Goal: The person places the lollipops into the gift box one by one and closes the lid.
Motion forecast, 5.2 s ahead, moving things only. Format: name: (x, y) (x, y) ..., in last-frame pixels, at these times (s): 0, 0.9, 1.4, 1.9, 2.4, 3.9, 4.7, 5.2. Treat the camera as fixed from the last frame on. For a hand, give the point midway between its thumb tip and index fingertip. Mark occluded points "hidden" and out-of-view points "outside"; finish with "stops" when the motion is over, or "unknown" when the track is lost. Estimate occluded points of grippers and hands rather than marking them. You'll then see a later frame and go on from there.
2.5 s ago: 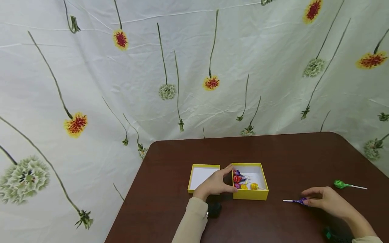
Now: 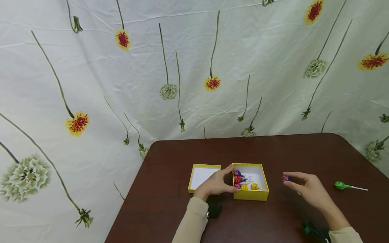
purple lollipop: (286, 179) (263, 177) (252, 177) (244, 181) (240, 184) stops
right hand: (274, 177) (253, 177) (242, 177) (232, 181) (231, 184) (264, 172) (324, 176) (327, 180)

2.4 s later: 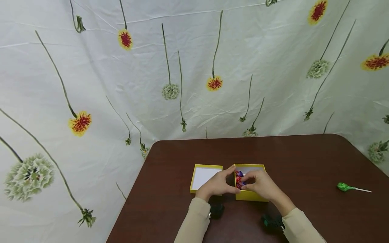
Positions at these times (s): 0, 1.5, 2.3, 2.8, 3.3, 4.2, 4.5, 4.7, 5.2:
green lollipop: (344, 187) (344, 187) (344, 187) (342, 186) (343, 186) (337, 183) (329, 180) (322, 177) (302, 170)
right hand: (233, 185) (267, 172) (327, 177) (329, 182) (335, 185) (327, 183) (318, 179) (310, 176) (290, 171)

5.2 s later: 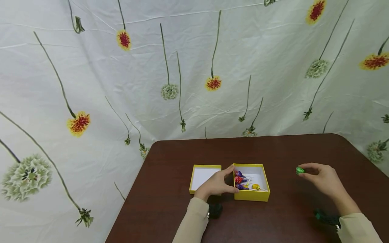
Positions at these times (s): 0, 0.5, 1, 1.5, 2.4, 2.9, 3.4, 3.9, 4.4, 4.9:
green lollipop: (300, 170) (286, 170) (270, 171) (253, 175) (241, 181) stops
right hand: (289, 171) (277, 171) (260, 171) (244, 176) (231, 181) (231, 181) (231, 182) (222, 174) (202, 183) (207, 183)

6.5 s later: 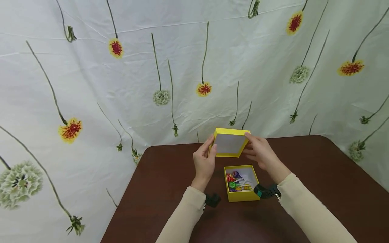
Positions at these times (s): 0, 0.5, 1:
yellow gift box lid: (230, 142) (237, 156) (242, 174)
left hand: (207, 140) (217, 157) (225, 182)
right hand: (238, 136) (242, 155) (247, 179)

